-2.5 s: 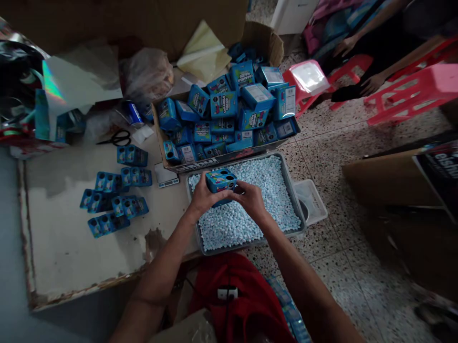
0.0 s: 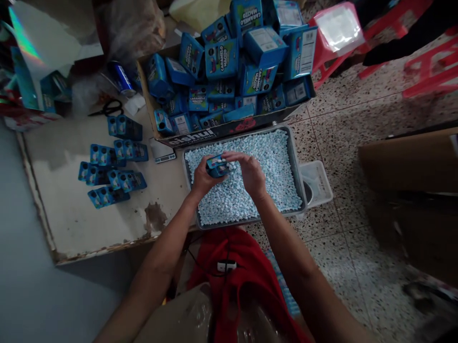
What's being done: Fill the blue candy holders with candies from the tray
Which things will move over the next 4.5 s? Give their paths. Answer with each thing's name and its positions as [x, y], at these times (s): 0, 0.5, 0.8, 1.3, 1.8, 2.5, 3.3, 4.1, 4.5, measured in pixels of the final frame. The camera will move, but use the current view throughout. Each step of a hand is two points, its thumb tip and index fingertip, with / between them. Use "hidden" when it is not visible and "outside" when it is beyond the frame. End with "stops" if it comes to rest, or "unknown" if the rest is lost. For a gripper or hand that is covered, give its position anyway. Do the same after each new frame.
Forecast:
pair of blue candy holders: [218, 167] [219, 169] [231, 161] [220, 167] [214, 170] [218, 167] [207, 169] [234, 172] [220, 172]
left hand: [227, 179]/[218, 160] [229, 174]/[209, 165] [242, 167]/[222, 158] [225, 180]/[218, 159] [222, 181]/[212, 162] [224, 181]/[210, 160] [215, 180]/[200, 163] [240, 188]/[229, 164] [222, 185]/[219, 166]
right hand: [249, 151]/[234, 161] [253, 186]/[257, 179] unknown

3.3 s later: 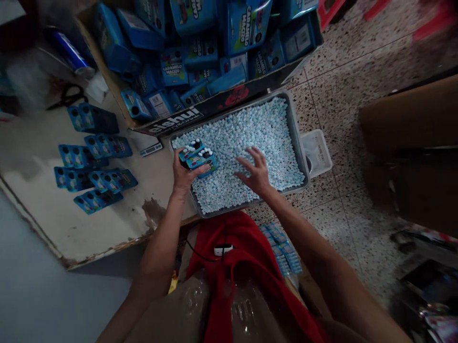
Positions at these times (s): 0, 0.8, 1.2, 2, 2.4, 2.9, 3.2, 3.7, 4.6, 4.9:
pair of blue candy holders: [197, 157] [226, 156] [212, 158] [218, 162] [211, 162] [200, 164] [209, 166] [214, 166] [140, 179] [134, 176]
left hand: [208, 168]/[189, 151] [237, 173]/[222, 148] [216, 173]/[210, 152] [225, 173]/[214, 154] [222, 176]/[206, 151] [212, 177]/[193, 156] [213, 178]/[201, 158] [218, 177]/[206, 155] [146, 183]/[124, 181] [144, 180]/[109, 178]

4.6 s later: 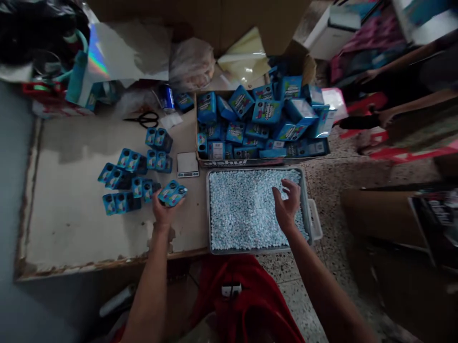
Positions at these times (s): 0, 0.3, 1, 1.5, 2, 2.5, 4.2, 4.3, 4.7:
pair of blue candy holders: [172, 193] [167, 189] [164, 187] stops
blue candy holder: [286, 134] [283, 130] [271, 143] [276, 173] [273, 189] [264, 197] [262, 208] [257, 205] [254, 208]
blue candy holder: [227, 111] [227, 111] [242, 105] [250, 147] [258, 171] [255, 185] [258, 199] [251, 196] [248, 200]
left hand: [182, 198]/[164, 190] [179, 195]/[152, 184] [253, 115]/[252, 96] [255, 153]/[248, 142] [258, 168]/[259, 169] [261, 191]/[255, 190] [266, 218]/[260, 196] [261, 218]/[255, 196] [259, 215]/[254, 195]
right hand: [275, 188]/[281, 182] [271, 136]/[278, 120] [262, 156]/[275, 137] [268, 190]/[284, 166] [288, 193]/[267, 196] [266, 205]/[266, 195] [276, 185]/[265, 190] [281, 185]/[267, 189] [295, 189]/[278, 188]

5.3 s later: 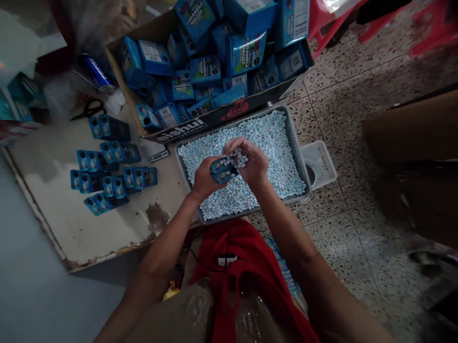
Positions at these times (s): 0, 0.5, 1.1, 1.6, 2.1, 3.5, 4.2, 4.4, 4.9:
blue candy holder: [225, 174] [210, 162] [231, 175] [216, 176] [218, 174] [214, 176] [208, 168] [216, 167] [208, 176]
blue candy holder: [221, 166] [209, 152] [232, 166] [214, 166] [216, 164] [213, 165] [205, 159] [214, 156] [206, 164]
left hand: [230, 180]/[220, 160] [213, 174]/[209, 151] [231, 187]/[234, 164] [218, 181]/[218, 160] [223, 178]/[218, 156] [216, 184]/[211, 161] [216, 174]/[208, 153] [220, 176]/[214, 151] [215, 185]/[207, 159]
right hand: [251, 141]/[233, 155] [274, 166]/[269, 160] [260, 163]/[253, 157] [257, 147]/[240, 148] [262, 145]/[238, 144] [256, 148]/[246, 151] [257, 162]/[235, 172] [266, 164]/[255, 167] [214, 186]/[215, 155]

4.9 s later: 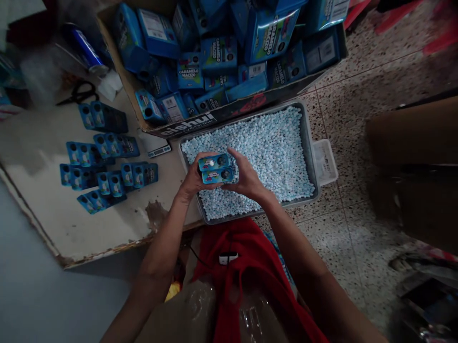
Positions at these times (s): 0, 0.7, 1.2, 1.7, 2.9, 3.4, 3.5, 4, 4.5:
blue candy holder: [217, 176] [175, 204] [117, 230] hidden [59, 198] stops
blue candy holder: [214, 163] [167, 194] [107, 225] hidden [70, 198] stops
blue candy holder: [131, 39] [131, 39] [131, 39] [131, 39] [155, 117] [200, 150] [200, 150] [201, 148] [214, 149]
blue candy holder: hidden hidden hidden [228, 94] [228, 144] [242, 162] [242, 165] [243, 166] [236, 162]
left hand: [224, 187]/[216, 157] [166, 217]/[153, 190] [117, 234]/[84, 238] unknown
right hand: [222, 187]/[225, 153] [166, 222]/[160, 196] [166, 217]/[141, 194] [212, 132]/[211, 123] [213, 163]/[228, 132] [248, 159]/[246, 158] [248, 161]/[247, 162] [251, 169]/[254, 165] [230, 170]/[234, 168]

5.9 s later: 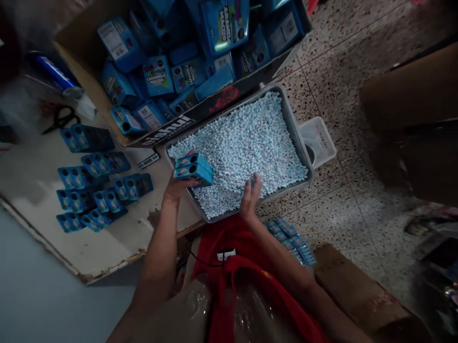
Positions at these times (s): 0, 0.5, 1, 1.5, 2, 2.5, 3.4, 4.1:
blue candy holder: [191, 163] [210, 154] [211, 148] [212, 159] [210, 161] [209, 164] [223, 164] [214, 163]
blue candy holder: [193, 172] [207, 162] [211, 160] [215, 169] [213, 172] [212, 176] [228, 175] [219, 173]
left hand: [200, 181]/[196, 161] [210, 168]/[215, 148] [217, 173]/[211, 147] [218, 174]/[211, 151] [222, 177]/[213, 155] [217, 183]/[207, 161] [231, 180]/[221, 157] [225, 179]/[214, 160]
right hand: [250, 183]/[255, 173] [241, 173]/[248, 163] [251, 144]/[242, 143] [256, 142]/[243, 144] [260, 142]/[240, 153] [236, 130]/[228, 135] [253, 131]/[246, 138] [263, 134]/[238, 147]

